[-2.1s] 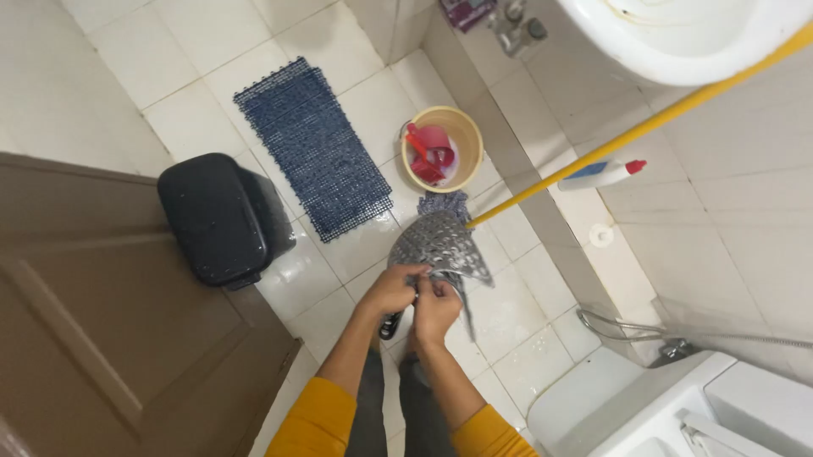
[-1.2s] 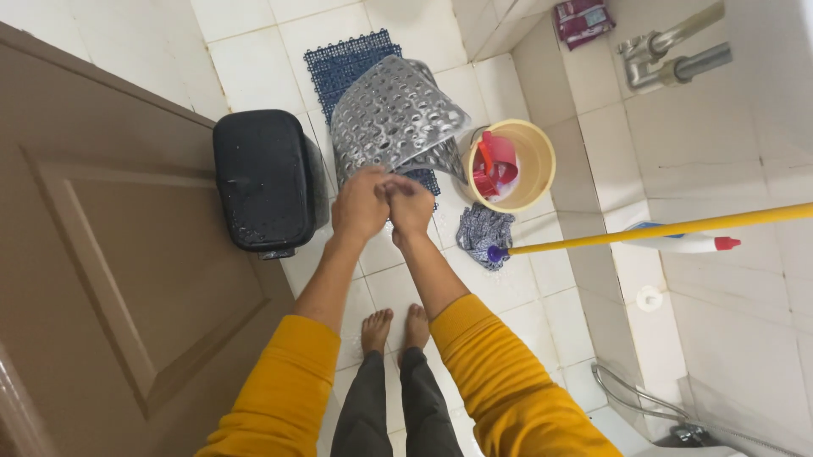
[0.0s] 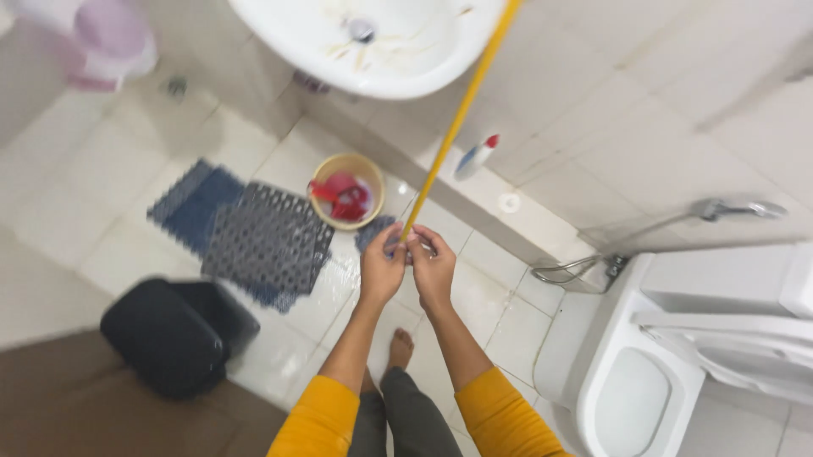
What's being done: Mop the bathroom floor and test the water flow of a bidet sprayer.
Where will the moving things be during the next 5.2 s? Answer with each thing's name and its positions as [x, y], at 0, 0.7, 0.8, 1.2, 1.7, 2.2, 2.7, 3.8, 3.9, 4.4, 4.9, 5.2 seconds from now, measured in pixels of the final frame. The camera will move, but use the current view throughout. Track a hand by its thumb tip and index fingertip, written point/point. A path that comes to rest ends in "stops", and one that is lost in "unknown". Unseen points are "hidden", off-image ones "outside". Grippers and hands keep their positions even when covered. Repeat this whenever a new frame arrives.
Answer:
yellow-handled string mop: [457, 121] [457, 121] [457, 121] [446, 97] [502, 227] [471, 358] [440, 373] [403, 425] [413, 442] outside outside [395, 440]
left hand: [402, 243]/[400, 223] [537, 205]/[540, 190] [528, 172]/[530, 165] [514, 5]/outside [572, 219]/[559, 228] outside outside [338, 418]/[321, 403] [371, 443]/[358, 440] outside outside [321, 423]/[313, 416]
right hand: [411, 237]/[413, 228] [548, 215]/[549, 209] [547, 205]/[548, 201] [508, 200]/[512, 200] [528, 284]/[530, 285] outside outside [389, 412]/[387, 401] [392, 423]/[391, 416] outside outside [375, 436]/[370, 426]

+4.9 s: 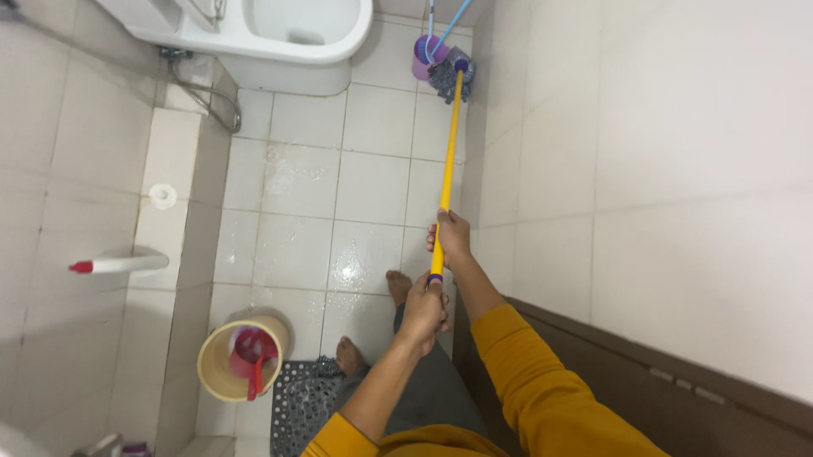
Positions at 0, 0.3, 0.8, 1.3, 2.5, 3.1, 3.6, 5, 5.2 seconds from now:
yellow-handled string mop: [451, 159] [419, 237] [384, 260] [397, 129] [310, 258] [270, 279] [231, 300] [230, 256] [266, 273]
left hand: [438, 280]/[438, 268] [395, 346]/[398, 347] [384, 391]/[400, 388] [412, 231]/[414, 221] [350, 375]/[364, 367] [313, 406]/[324, 384] [273, 436]/[288, 427] [254, 351]/[261, 330] [286, 396]/[292, 369]
right hand: [441, 209]/[435, 216] [407, 269]/[402, 275] [381, 307]/[378, 310] [399, 178]/[398, 181] [333, 310]/[332, 302] [299, 339]/[303, 313] [260, 357]/[262, 346] [260, 286]/[260, 284] [294, 316]/[298, 308]

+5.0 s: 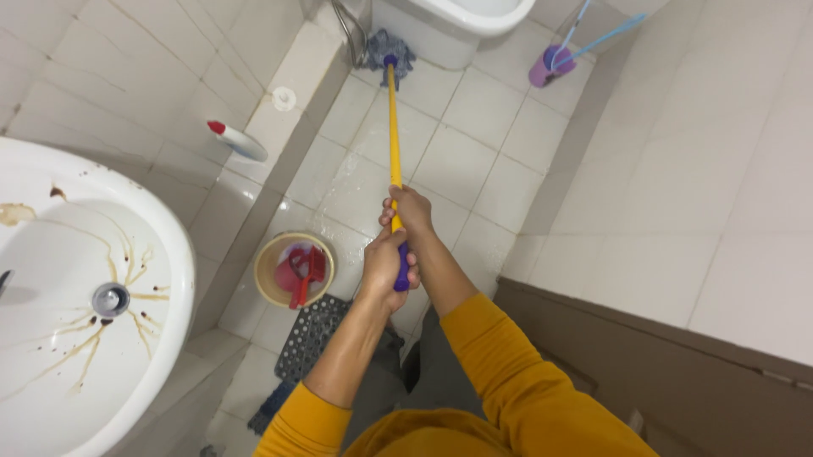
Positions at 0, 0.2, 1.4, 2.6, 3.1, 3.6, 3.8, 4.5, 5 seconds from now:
yellow-handled string mop: [395, 150] [423, 176] [439, 230] [325, 226] [344, 258] [389, 300] [425, 330] [484, 362] [475, 386]
left hand: [401, 234]/[406, 221] [423, 281]/[426, 264] [406, 364]/[416, 338] [304, 358]/[312, 330] [321, 389]/[332, 372] [372, 436]/[381, 407] outside/[407, 428] [437, 456]/outside outside
right hand: [393, 193]/[390, 192] [418, 228]/[417, 225] [405, 287]/[404, 287] [317, 289]/[322, 275] [337, 316]/[349, 303] [387, 359]/[392, 347] [414, 383]/[418, 370] [453, 392]/[450, 384] [446, 409]/[445, 397]

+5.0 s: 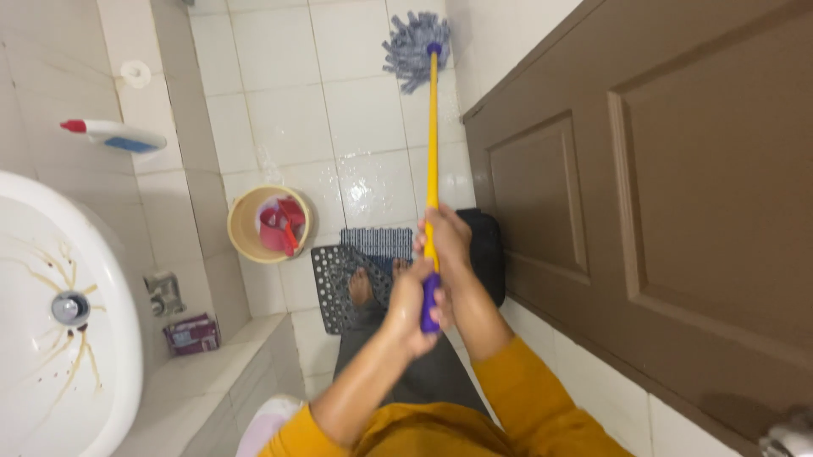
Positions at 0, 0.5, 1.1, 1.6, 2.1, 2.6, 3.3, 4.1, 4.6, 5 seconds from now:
yellow-handled string mop: [433, 159] [428, 216] [409, 205] [399, 125] [347, 138] [294, 164] [248, 182] [269, 216] [242, 222] [229, 207]
left hand: [427, 259]/[434, 268] [420, 336]/[431, 316] [398, 346]/[412, 333] [387, 236]/[398, 240] [348, 248]/[356, 254] [313, 275]/[327, 286] [289, 268]/[316, 272] [396, 263]/[390, 262] [410, 235]/[388, 255] [344, 219]/[331, 238]
right hand: [429, 206]/[427, 202] [427, 268]/[424, 264] [390, 283]/[397, 265] [388, 187]/[390, 182] [346, 193]/[350, 186] [306, 222]/[310, 198] [308, 268]/[307, 261] [410, 343]/[391, 282] [415, 353]/[395, 330] [315, 318]/[302, 305]

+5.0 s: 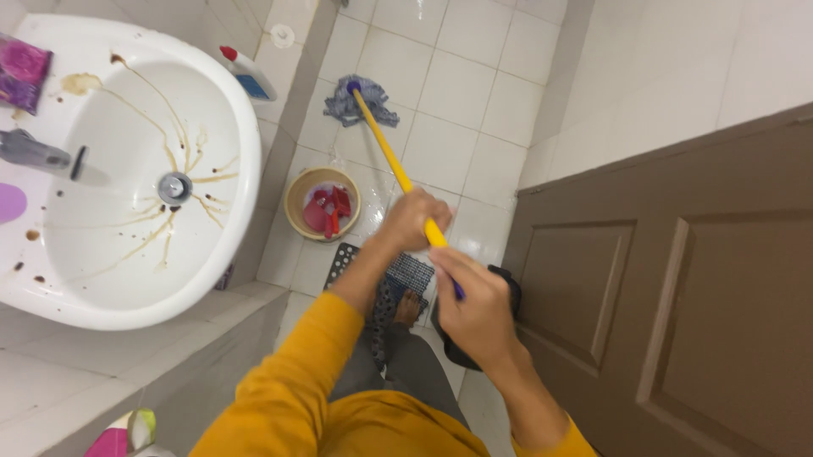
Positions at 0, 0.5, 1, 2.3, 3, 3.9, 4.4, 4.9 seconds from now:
yellow-handled string mop: [394, 163] [396, 171] [359, 207] [363, 135] [404, 76] [544, 112] [578, 149] [592, 167]
left hand: [454, 214]/[434, 225] [478, 205]/[458, 219] [438, 267]/[413, 277] [426, 201]/[403, 209] [472, 148]/[444, 154] [566, 193]/[530, 185] [599, 239]/[564, 224] [613, 278]/[576, 258]
right hand: [441, 269]/[437, 254] [483, 253]/[475, 238] [433, 339]/[423, 329] [407, 246]/[404, 230] [444, 166]/[444, 154] [533, 212]/[539, 189] [563, 264]/[576, 223] [575, 306]/[594, 258]

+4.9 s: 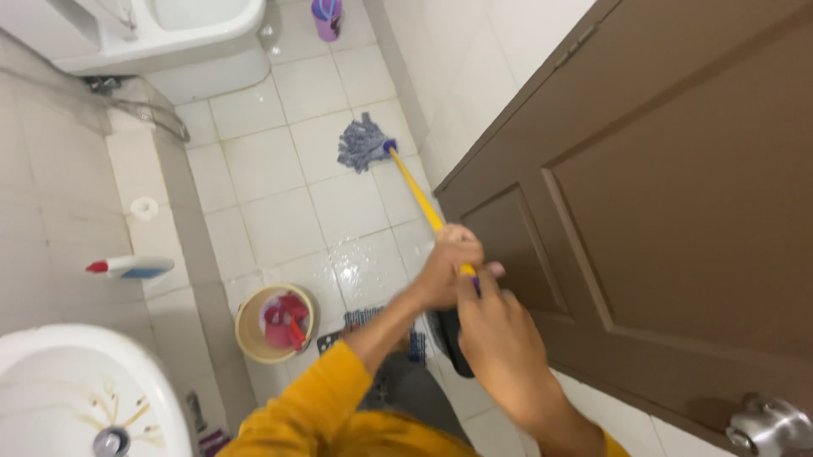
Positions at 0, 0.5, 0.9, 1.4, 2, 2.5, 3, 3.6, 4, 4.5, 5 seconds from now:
yellow-handled string mop: [423, 203] [431, 210] [426, 193] [407, 172] [415, 160] [393, 180] [365, 186] [305, 229] [267, 269] [270, 230] [274, 220]
left hand: [499, 273]/[464, 275] [487, 307]/[455, 306] [503, 227]/[464, 251] [446, 213]/[425, 228] [452, 216]/[431, 220] [428, 269]/[424, 270] [394, 247]/[389, 252] [347, 281]/[340, 286] [333, 314]/[325, 326] [375, 268]/[353, 288] [361, 246]/[336, 267]
right hand: [476, 327]/[467, 278] [453, 337]/[450, 307] [483, 316]/[468, 261] [422, 271]/[417, 237] [432, 260]/[442, 223] [424, 309]/[418, 278] [393, 294]/[384, 268] [351, 331]/[341, 314] [343, 381]/[324, 361] [355, 330]/[344, 313] [321, 290]/[316, 276]

